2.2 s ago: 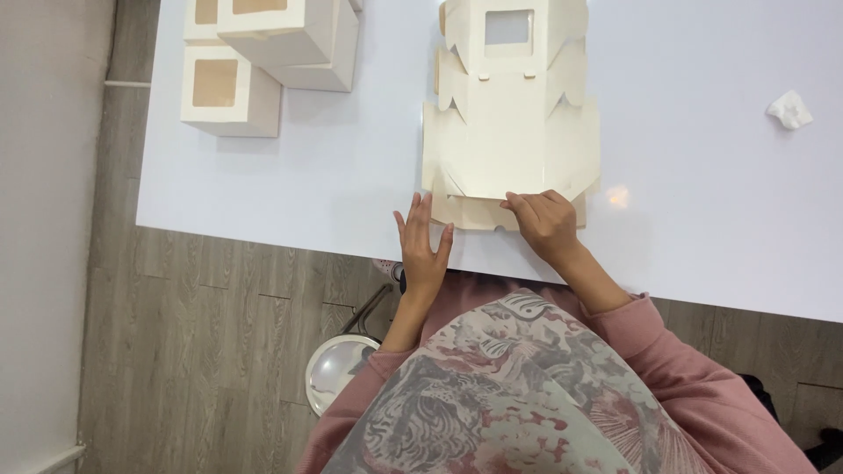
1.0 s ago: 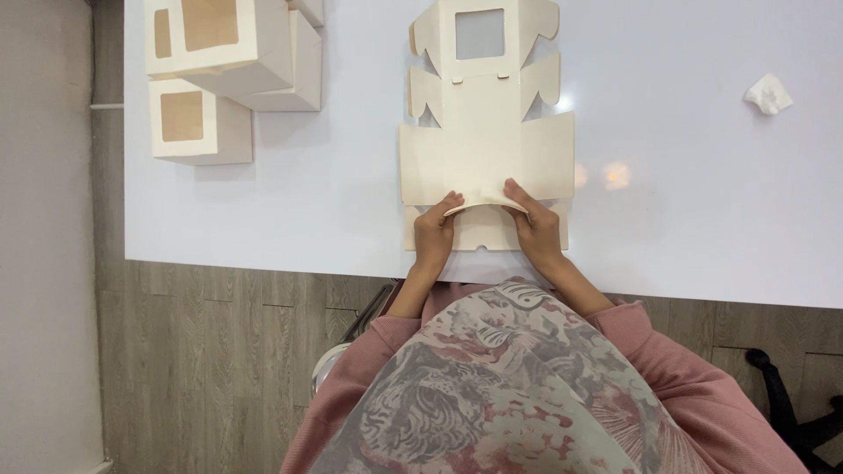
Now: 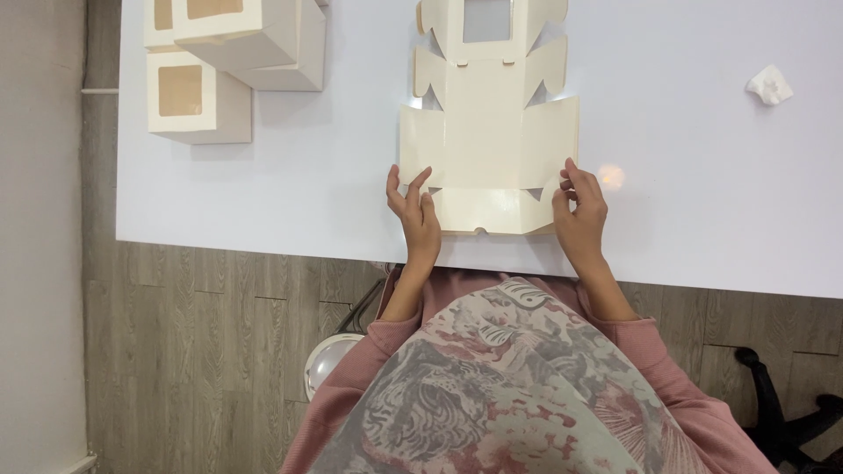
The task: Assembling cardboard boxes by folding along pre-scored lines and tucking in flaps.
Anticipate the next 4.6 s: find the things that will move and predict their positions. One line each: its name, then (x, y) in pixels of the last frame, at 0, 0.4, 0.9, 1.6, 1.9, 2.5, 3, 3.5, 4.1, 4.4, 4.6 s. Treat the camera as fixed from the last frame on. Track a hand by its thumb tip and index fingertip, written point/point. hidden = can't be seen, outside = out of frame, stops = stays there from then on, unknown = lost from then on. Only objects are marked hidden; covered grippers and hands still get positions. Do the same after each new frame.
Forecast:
cream cardboard box with window: (486, 116) (487, 119) (495, 114) (496, 137) (495, 142) (493, 153) (491, 156) (488, 152) (481, 141) (485, 141) (487, 146)
left hand: (423, 199)/(430, 170) (421, 198)/(422, 172) (428, 213)/(393, 189) (451, 210)/(412, 185) (415, 212)/(412, 204) (421, 227)/(430, 214) (435, 230)/(425, 206) (454, 222)/(441, 198) (510, 195)/(496, 161) (509, 181)/(511, 178) (508, 194)/(510, 192)
right hand: (562, 195)/(567, 162) (564, 207)/(571, 174) (591, 208)/(580, 185) (581, 244)/(535, 199) (571, 244)/(559, 201) (568, 222)/(558, 201) (559, 195)/(564, 193) (560, 215)/(530, 210) (527, 231)/(526, 202) (531, 227)/(527, 203) (537, 222)/(532, 201)

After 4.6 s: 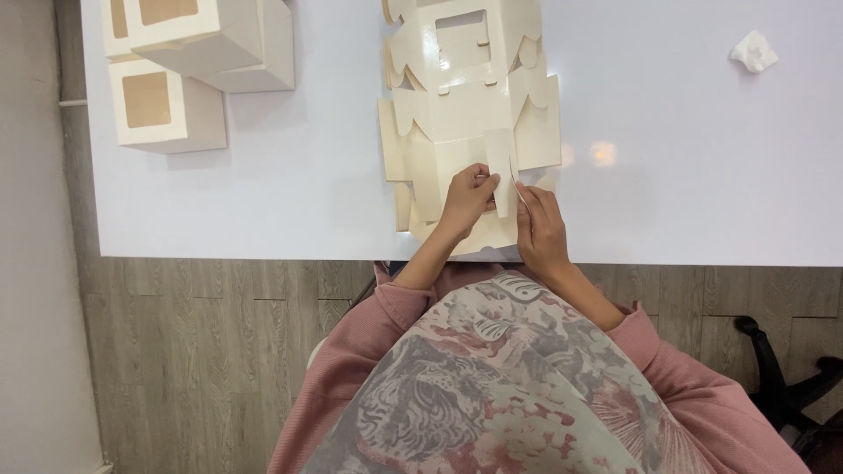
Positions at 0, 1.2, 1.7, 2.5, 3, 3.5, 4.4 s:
left hand: (494, 178)/(497, 176) (384, 230)/(387, 186) (415, 227)/(384, 201) (421, 217)/(414, 208) (427, 219)/(422, 209) (436, 207)/(425, 195) (417, 195)/(410, 170)
right hand: (523, 205)/(517, 184) (496, 179)/(530, 132) (413, 187)/(426, 175) (443, 191)/(441, 181) (438, 194)/(438, 187) (432, 197)/(437, 202) (489, 155)/(493, 136)

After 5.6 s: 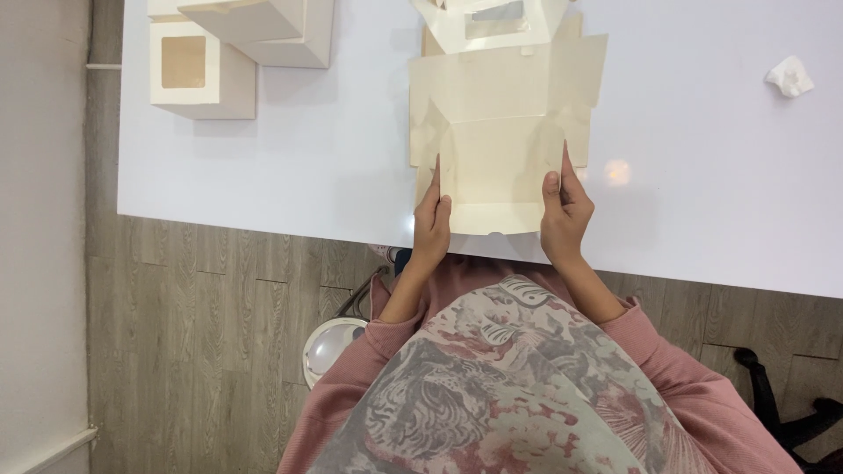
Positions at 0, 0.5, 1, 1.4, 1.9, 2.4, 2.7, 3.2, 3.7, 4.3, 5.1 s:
cream cardboard box with window: (498, 125) (508, 142) (518, 157) (524, 157) (512, 155) (502, 150) (510, 152) (527, 158) (515, 165) (524, 131) (505, 202)
left hand: (442, 192)/(437, 157) (416, 185)/(422, 157) (426, 124)/(437, 105) (475, 186)/(462, 196) (474, 172)/(463, 187) (487, 167)/(474, 183) (494, 174)/(480, 187) (429, 162)/(415, 119) (466, 173)/(445, 123) (496, 177)/(479, 132) (482, 206)/(477, 180)
right hand: (555, 182)/(563, 156) (643, 155)/(628, 126) (567, 167)/(574, 164) (544, 177)/(557, 164) (531, 164)/(533, 167) (518, 173)/(524, 168) (520, 188)/(519, 172) (560, 171)/(565, 169) (541, 156)/(531, 143) (534, 162)/(534, 135) (531, 191)/(518, 186)

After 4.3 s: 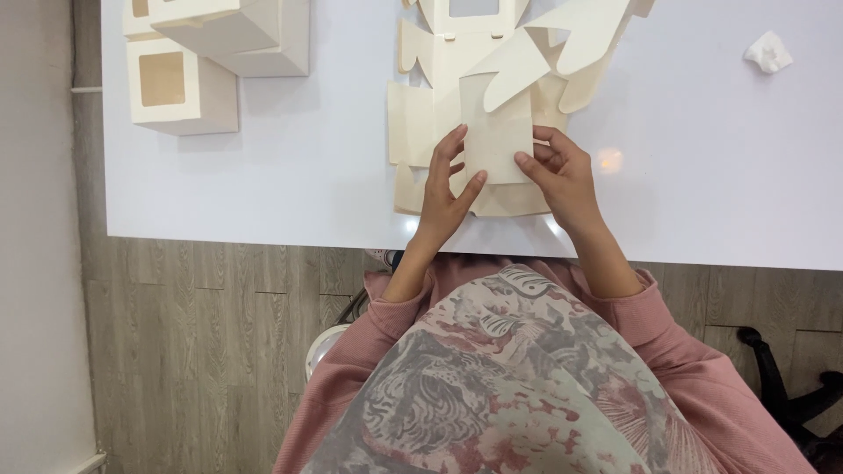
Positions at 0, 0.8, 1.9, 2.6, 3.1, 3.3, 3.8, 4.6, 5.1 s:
cream cardboard box with window: (507, 125) (493, 197) (477, 190) (473, 156) (477, 128) (479, 128) (479, 134) (459, 135) (470, 140)
left hand: (483, 173)/(462, 129) (470, 203)/(463, 177) (483, 210)/(483, 170) (483, 203)/(481, 169) (423, 157)/(413, 127) (474, 185)/(425, 128) (445, 172)/(438, 141) (438, 140)/(404, 121) (432, 136)/(405, 105)
right hand: (520, 155)/(518, 128) (518, 185)/(505, 180) (500, 185)/(484, 173) (489, 176)/(484, 166) (481, 206)/(502, 139) (469, 194)/(508, 127) (479, 179)/(526, 126) (490, 164)/(501, 135) (540, 148)/(546, 88)

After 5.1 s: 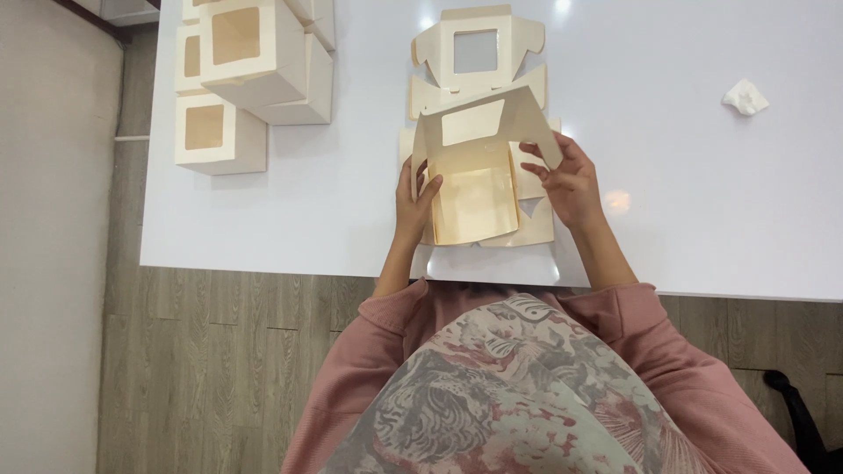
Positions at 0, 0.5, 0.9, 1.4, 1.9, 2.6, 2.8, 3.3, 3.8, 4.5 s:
cream cardboard box with window: (477, 178) (478, 191) (479, 199) (478, 203) (480, 212) (480, 210) (486, 215) (490, 208) (482, 180) (479, 185)
left hand: (442, 175)/(419, 147) (446, 171)/(437, 163) (453, 166)/(440, 154) (451, 176)/(438, 158) (436, 203)/(411, 167) (439, 194)/(436, 171) (457, 195)/(450, 173) (441, 198)/(435, 192) (446, 205)/(436, 200) (443, 208)/(439, 204)
right hand: (542, 184)/(545, 132) (552, 133)/(508, 143) (529, 137)/(499, 149) (506, 168)/(488, 151) (504, 184)/(493, 179) (538, 220)/(511, 185) (514, 244)/(513, 208) (509, 243)/(514, 241) (509, 196)/(514, 194) (500, 197)/(512, 180)

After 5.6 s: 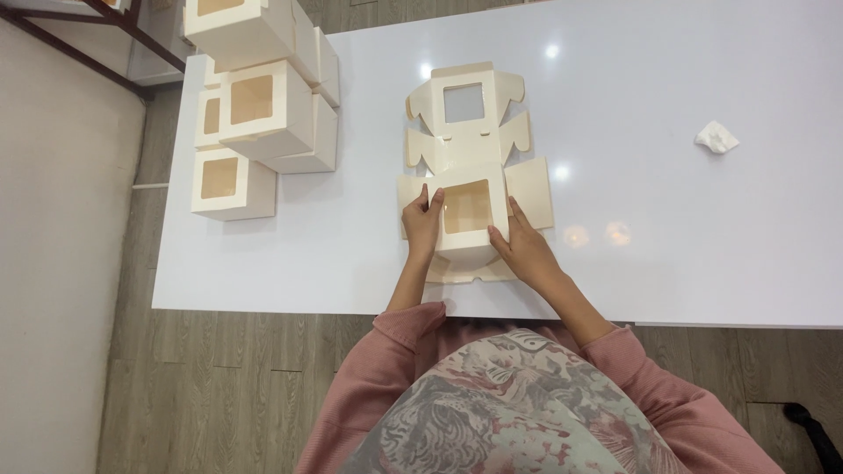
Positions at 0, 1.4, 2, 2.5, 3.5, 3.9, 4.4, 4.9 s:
cream cardboard box with window: (470, 215) (464, 200) (476, 234) (480, 236) (470, 243) (472, 239) (474, 239) (518, 229)
left hand: (440, 192)/(428, 189) (446, 191)/(423, 169) (445, 247)/(425, 234) (445, 221)/(434, 216) (456, 293)/(429, 265) (460, 291)/(437, 265) (462, 294)/(436, 263) (506, 292)/(522, 279)
right hand: (489, 228)/(503, 214) (489, 193)/(498, 173) (498, 173)/(494, 168) (488, 241)/(543, 205) (492, 287)/(512, 247) (495, 286)/(513, 240) (516, 259)/(506, 236) (597, 245)/(542, 217)

